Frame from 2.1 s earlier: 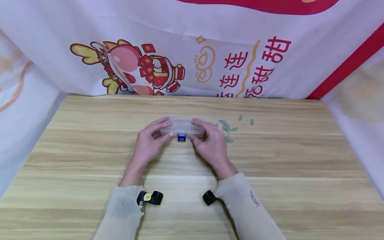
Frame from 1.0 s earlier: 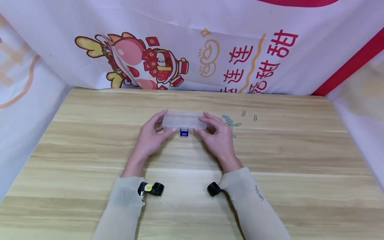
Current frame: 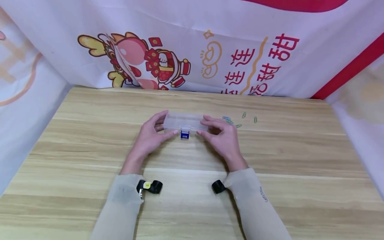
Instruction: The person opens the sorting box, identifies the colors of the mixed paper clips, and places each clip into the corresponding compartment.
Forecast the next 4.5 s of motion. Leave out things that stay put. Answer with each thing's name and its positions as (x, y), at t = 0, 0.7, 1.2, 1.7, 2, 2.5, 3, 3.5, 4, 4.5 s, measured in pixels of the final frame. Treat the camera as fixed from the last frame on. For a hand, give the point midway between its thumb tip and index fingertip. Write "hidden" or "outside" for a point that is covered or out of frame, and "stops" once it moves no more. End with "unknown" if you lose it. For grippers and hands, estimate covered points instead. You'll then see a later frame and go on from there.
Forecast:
right hand: (197, 126) (206, 112) (205, 110) (204, 112) (210, 112) (242, 120) (242, 124) (237, 125) stops

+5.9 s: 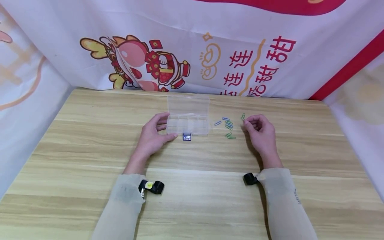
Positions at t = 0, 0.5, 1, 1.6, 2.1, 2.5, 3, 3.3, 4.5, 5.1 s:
green paper clip: (244, 121) (242, 119) (213, 122) (205, 124) (205, 124) (205, 124) (204, 125) (204, 129) stops
right hand: (243, 120) (240, 119) (213, 122) (206, 124) (206, 125) (205, 125) (205, 125) (205, 125) (217, 122) (230, 130)

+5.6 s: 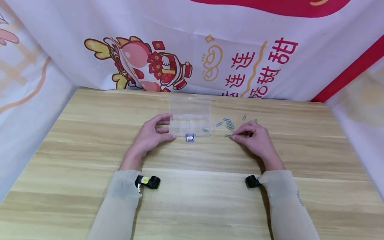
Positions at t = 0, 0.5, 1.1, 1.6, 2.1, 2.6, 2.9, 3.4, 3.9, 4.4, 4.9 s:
green paper clip: (232, 137) (231, 137) (236, 127) (239, 123) (226, 123) (206, 128) stops
right hand: (230, 135) (230, 135) (235, 126) (238, 122) (225, 123) (207, 127) (207, 127) (206, 127) (217, 125) (236, 127) (228, 135)

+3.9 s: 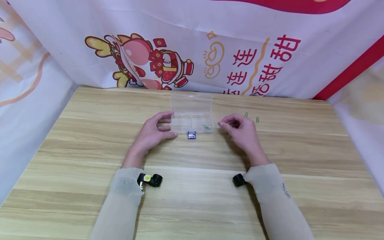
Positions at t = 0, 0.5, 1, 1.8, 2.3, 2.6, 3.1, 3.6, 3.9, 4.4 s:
green paper clip: (230, 133) (230, 133) (229, 133) (228, 135) (229, 135) (229, 134) (231, 131) (233, 126) (234, 125) (222, 124)
right hand: (218, 123) (237, 125) (229, 134) (230, 134) (230, 134) (229, 134) (230, 132) (234, 126) (236, 123) (224, 124)

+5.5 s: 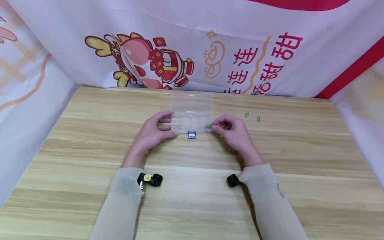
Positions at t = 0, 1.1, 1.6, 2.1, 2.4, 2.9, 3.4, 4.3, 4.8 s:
right hand: (210, 126) (244, 122) (237, 125) (232, 126) (233, 125) (233, 125) (232, 127) (232, 127) (236, 122)

